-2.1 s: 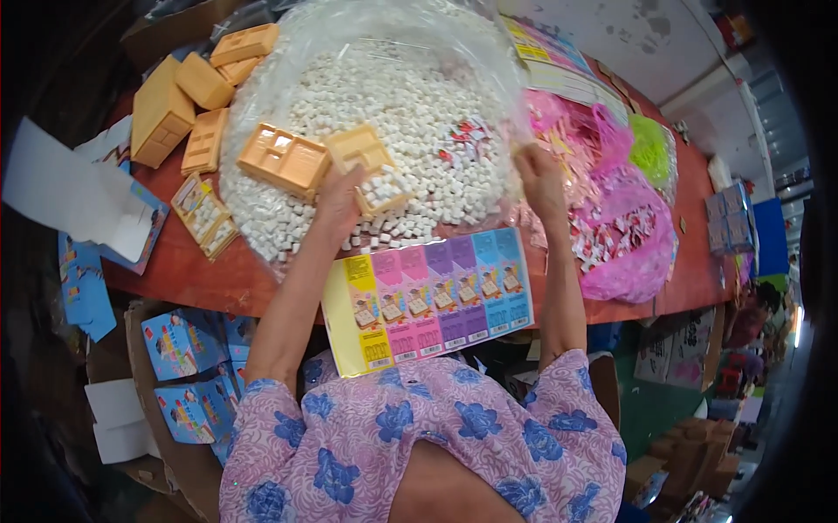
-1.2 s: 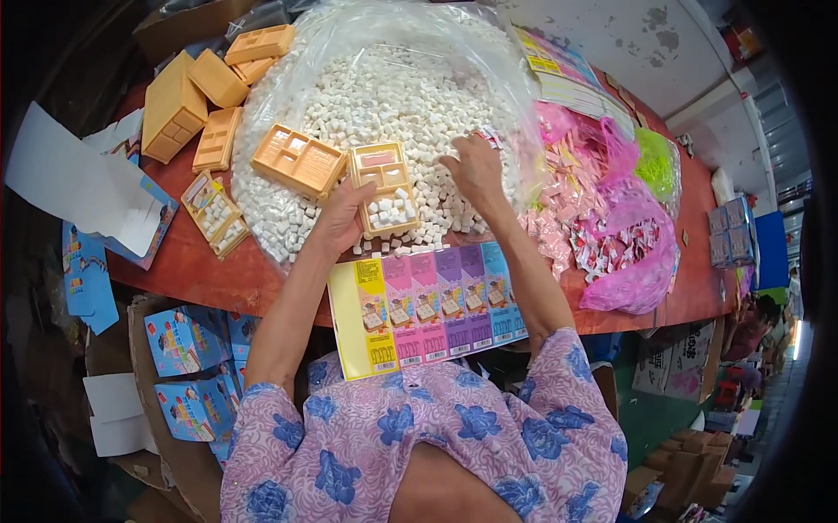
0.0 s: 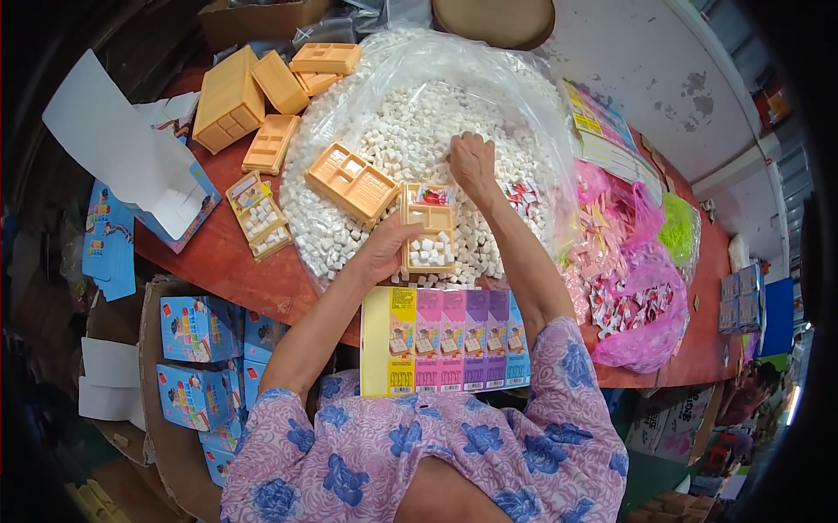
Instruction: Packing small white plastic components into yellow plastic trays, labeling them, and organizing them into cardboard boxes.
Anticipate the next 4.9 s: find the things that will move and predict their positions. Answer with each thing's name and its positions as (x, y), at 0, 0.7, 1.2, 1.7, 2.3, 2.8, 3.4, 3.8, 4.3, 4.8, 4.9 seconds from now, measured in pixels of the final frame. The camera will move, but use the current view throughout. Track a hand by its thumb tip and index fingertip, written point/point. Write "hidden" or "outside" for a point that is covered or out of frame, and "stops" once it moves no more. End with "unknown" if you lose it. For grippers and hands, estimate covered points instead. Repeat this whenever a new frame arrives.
yellow compartment tray with white pieces: (428, 229) (434, 217) (431, 221) (450, 243) (363, 255) (355, 267) (349, 289) (348, 286) (365, 276) (393, 276) (393, 278)
sheet of colorful labels: (445, 340) (445, 340) (445, 340) (445, 340) (445, 340) (449, 343) (451, 346) (450, 342) (453, 348) (460, 350) (458, 352)
yellow label sticker: (402, 340) (402, 340) (402, 340) (402, 340) (402, 340) (402, 340) (402, 340) (402, 340) (400, 349) (413, 362) (410, 365)
red and white sachet: (433, 196) (427, 185) (423, 187) (455, 212) (366, 220) (356, 233) (343, 257) (340, 254) (349, 244) (387, 244) (386, 246)
clear plastic tray lid: (458, 141) (477, 235) (437, 233) (450, 243) (363, 255) (355, 267) (349, 289) (348, 286) (365, 276) (393, 276) (393, 278)
left hand: (431, 230)/(440, 213) (416, 203)/(437, 200) (426, 209)/(437, 201) (440, 235)/(448, 224) (353, 248)/(365, 234) (342, 264)/(354, 246) (338, 289)/(349, 271) (337, 287)/(346, 268) (351, 277)/(360, 259) (391, 277)/(394, 259) (393, 278)/(395, 262)
right hand: (457, 153)/(459, 151) (501, 221)/(494, 229) (454, 259)/(442, 271) (466, 227)/(459, 231) (442, 307)/(443, 290) (424, 309)/(421, 301) (425, 316)/(420, 298) (412, 318)/(410, 294) (415, 314)/(414, 304) (439, 371)/(429, 358) (445, 382)/(433, 368)

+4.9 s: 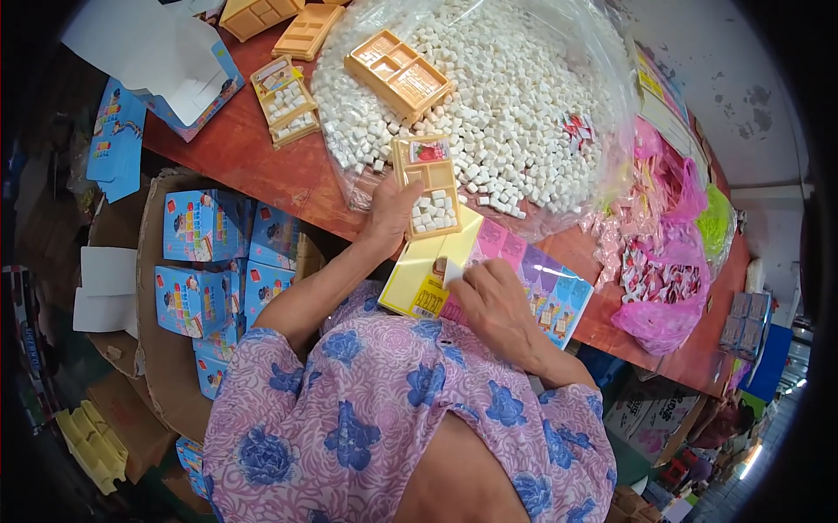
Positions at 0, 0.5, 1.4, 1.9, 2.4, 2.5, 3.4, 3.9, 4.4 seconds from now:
yellow compartment tray with white pieces: (428, 187) (441, 189) (454, 190) (445, 191) (446, 198) (459, 191) (402, 161) (249, 141) (242, 131)
yellow label sticker: (436, 284) (573, 232) (452, 187) (433, 196) (437, 188) (447, 176) (395, 166) (245, 137) (239, 127)
red and white sachet: (427, 152) (441, 151) (451, 149) (449, 152) (465, 161) (485, 156) (411, 137) (237, 115) (233, 107)
clear plastic tray lid: (428, 187) (441, 189) (454, 190) (445, 191) (446, 198) (459, 191) (402, 161) (249, 141) (242, 131)
left hand: (429, 187)/(433, 171) (442, 182)/(452, 168) (435, 185)/(450, 174) (447, 198)/(452, 170) (440, 187)/(447, 168) (419, 168)/(422, 155) (401, 178)/(397, 172) (256, 146)/(266, 143) (247, 135)/(226, 132)
right hand: (469, 311)/(459, 293) (553, 186)/(562, 178) (499, 174)/(512, 169) (477, 190)/(476, 186) (470, 197)/(457, 188) (479, 190)/(467, 182) (411, 171)/(408, 155) (314, 97)/(325, 86) (299, 99)/(319, 82)

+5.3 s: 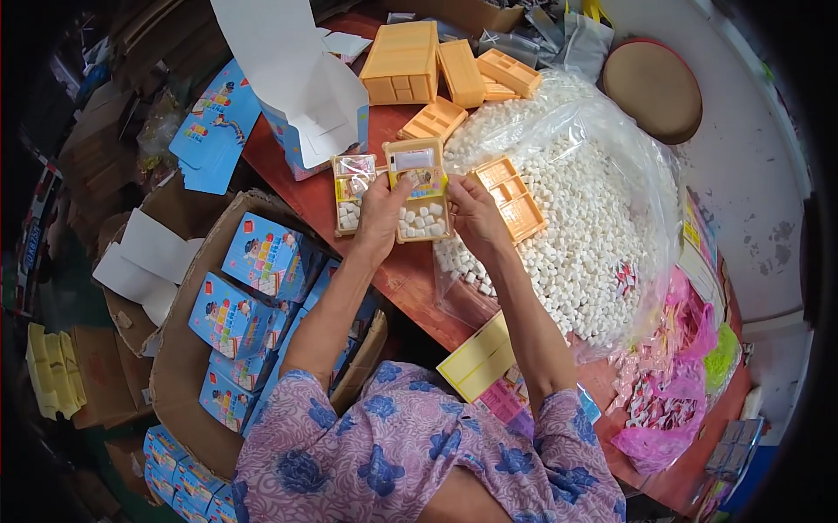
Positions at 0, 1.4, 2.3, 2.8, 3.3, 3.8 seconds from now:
yellow compartment tray with white pieces: (354, 194) (354, 194) (342, 195) (396, 188) (390, 172) (390, 172)
filled yellow tray with yellow label: (419, 191) (426, 230) (398, 189) (400, 213) stops
yellow label sticker: (352, 188) (352, 188) (340, 189) (394, 177) (386, 167) (386, 167)
red and white sachet: (354, 167) (354, 167) (337, 168) (386, 160) (380, 151) hidden
clear plastic tray lid: (354, 194) (354, 194) (342, 195) (395, 188) (388, 173) (388, 173)
left hand: (412, 178)/(417, 172) (427, 220)/(431, 207) (344, 194)/(342, 187) (395, 185)/(393, 173) (365, 176)/(363, 164) (475, 238)/(477, 235)
right hand: (447, 186)/(438, 184) (440, 223)/(431, 217) (413, 175)/(419, 171) (440, 165)/(435, 162) (501, 199)/(500, 192) (508, 228)/(509, 232)

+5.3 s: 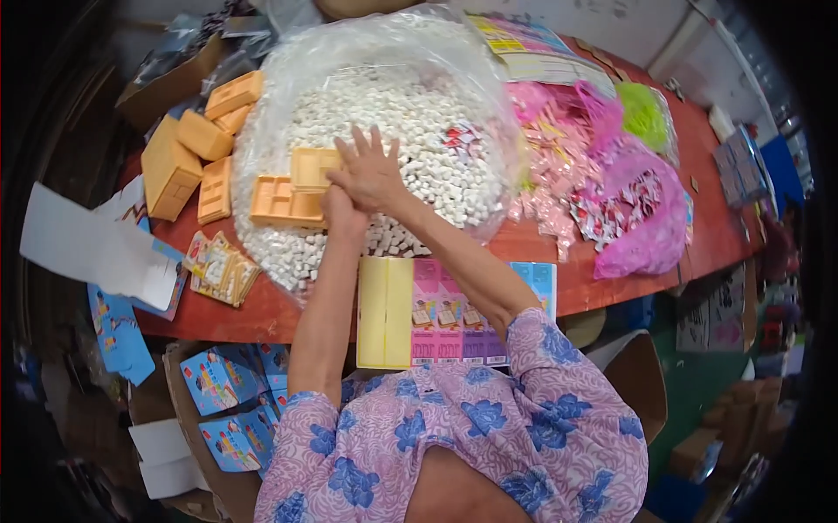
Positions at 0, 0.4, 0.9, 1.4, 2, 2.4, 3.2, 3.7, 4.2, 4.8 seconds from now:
yellow compartment tray with white pieces: (327, 169) (334, 165) (348, 183) (354, 186) (369, 196) (396, 202) (382, 204) (392, 203) (393, 198) (375, 199)
red and white sachet: hidden hidden hidden hidden hidden hidden (453, 139) (383, 169) (377, 169) (366, 168)
small pink packet: hidden hidden hidden hidden (557, 187) (403, 161) (372, 174) hidden hidden hidden
left hand: (342, 167)/(355, 157) (327, 165)/(337, 156) (340, 183)/(350, 173) (351, 184)/(352, 175) (366, 194)/(361, 178) (399, 202)/(399, 180) (379, 202)/(385, 180) (390, 203)/(391, 181) (379, 191)/(386, 175) (360, 192)/(367, 176)
right hand: (336, 171)/(346, 141) (496, 189)/(498, 184) (530, 190)/(536, 196) (555, 185)/(555, 188) (560, 191)/(564, 189) (413, 167)/(412, 162) (461, 137)/(455, 137) (392, 162)/(391, 157) (379, 168)/(378, 161) (409, 94)/(404, 86)

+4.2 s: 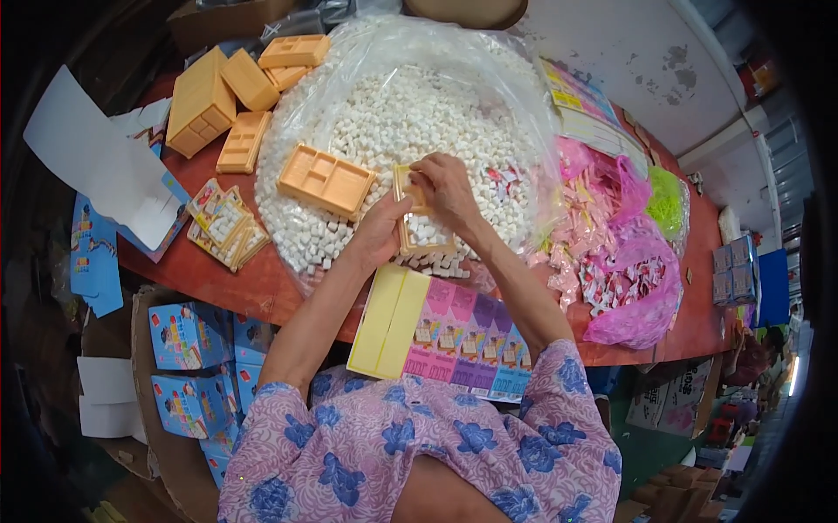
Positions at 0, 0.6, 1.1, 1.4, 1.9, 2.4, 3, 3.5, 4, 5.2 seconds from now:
yellow compartment tray with white pieces: (423, 209) (406, 204) (402, 202) (404, 201) (403, 199) (410, 195) (413, 193) (418, 206) (392, 244) (357, 244)
pink label sticker: (427, 331) (427, 331) (427, 331) (427, 331) (427, 331) (427, 331) (427, 331) (427, 331) (427, 331) (398, 336)
red and white sachet: (418, 177) (407, 172) (401, 172) (404, 168) (399, 168) (399, 166) (401, 167) (410, 177) (388, 213) (342, 216)
clear plastic tray lid: hidden hidden hidden hidden (488, 106) (470, 189) (492, 183) (422, 199) (392, 244) (357, 244)
left hand: (414, 199)/(424, 185) (396, 195)/(405, 180) (390, 194)/(402, 181) (394, 193)/(404, 179) (390, 190)/(402, 179) (392, 185)/(406, 174) (391, 186)/(409, 177) (412, 198)/(423, 185) (389, 243)/(398, 226) (346, 249)/(352, 228)
right hand: (420, 177)/(421, 169) (461, 112)/(459, 102) (460, 137)/(461, 133) (472, 157)/(475, 141) (480, 132)/(484, 130) (467, 180)/(466, 161) (497, 173)/(495, 164) (446, 198)/(449, 194) (482, 278)/(487, 269) (408, 302)/(401, 281)

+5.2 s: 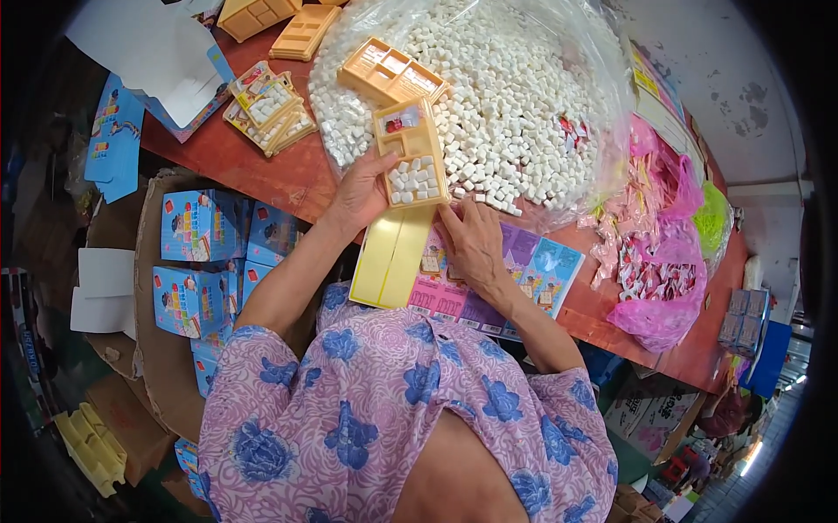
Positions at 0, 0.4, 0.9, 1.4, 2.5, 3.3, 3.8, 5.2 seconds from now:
yellow compartment tray with white pieces: (410, 153) (428, 159) (429, 163) (448, 165) (474, 190) (482, 184) (499, 166) (280, 87)
pink label sticker: (432, 259) (437, 262) (455, 279) (481, 230) (468, 185) (471, 187) (484, 158) (265, 82)
red and white sachet: (401, 120) (420, 122) (427, 131) (449, 134) (475, 153) (493, 155) (514, 138) (264, 63)
clear plastic tray lid: (410, 153) (428, 159) (429, 163) (448, 165) (474, 190) (482, 184) (499, 166) (280, 87)
left hand: (397, 155)/(407, 135) (418, 158)/(427, 137) (428, 168)/(432, 148) (445, 171)/(453, 153) (468, 198)/(475, 181) (477, 197)/(477, 173) (468, 179)/(450, 149) (235, 104)/(249, 118)
right hand: (448, 227)/(447, 202) (461, 230)/(454, 211) (499, 286)/(499, 276) (571, 198)/(577, 195) (523, 182)/(532, 180) (501, 189)/(489, 181) (511, 174)/(504, 163) (276, 80)/(279, 69)

